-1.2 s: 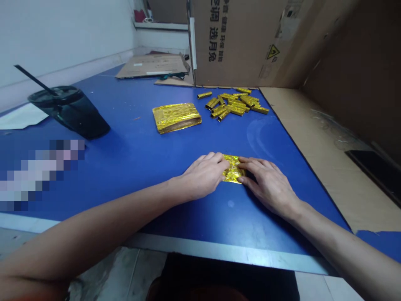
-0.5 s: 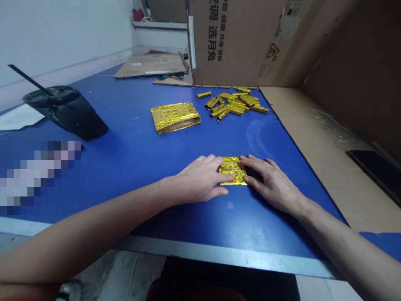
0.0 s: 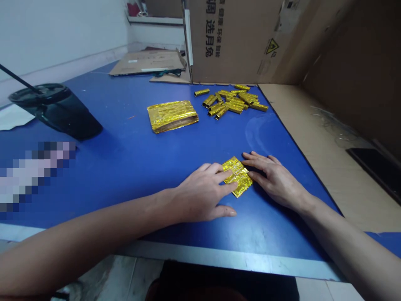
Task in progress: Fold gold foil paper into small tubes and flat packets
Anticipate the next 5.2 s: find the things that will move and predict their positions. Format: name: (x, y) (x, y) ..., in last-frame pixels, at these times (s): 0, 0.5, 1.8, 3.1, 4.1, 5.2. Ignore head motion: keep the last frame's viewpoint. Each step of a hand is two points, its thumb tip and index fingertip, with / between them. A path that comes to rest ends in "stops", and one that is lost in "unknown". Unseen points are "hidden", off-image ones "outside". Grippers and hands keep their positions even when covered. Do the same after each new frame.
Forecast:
small gold foil sheet: (236, 176) (240, 182) (241, 182) (240, 181) (239, 182) (239, 185)
left hand: (236, 216)/(237, 187) (243, 237)/(245, 193) (241, 247)/(250, 204) (238, 243)/(248, 204) (242, 245)/(251, 202) (247, 271)/(253, 203)
right hand: (251, 171)/(240, 162) (239, 177)/(241, 154) (244, 170)/(246, 153) (244, 177)/(248, 149) (239, 168)/(247, 147) unknown

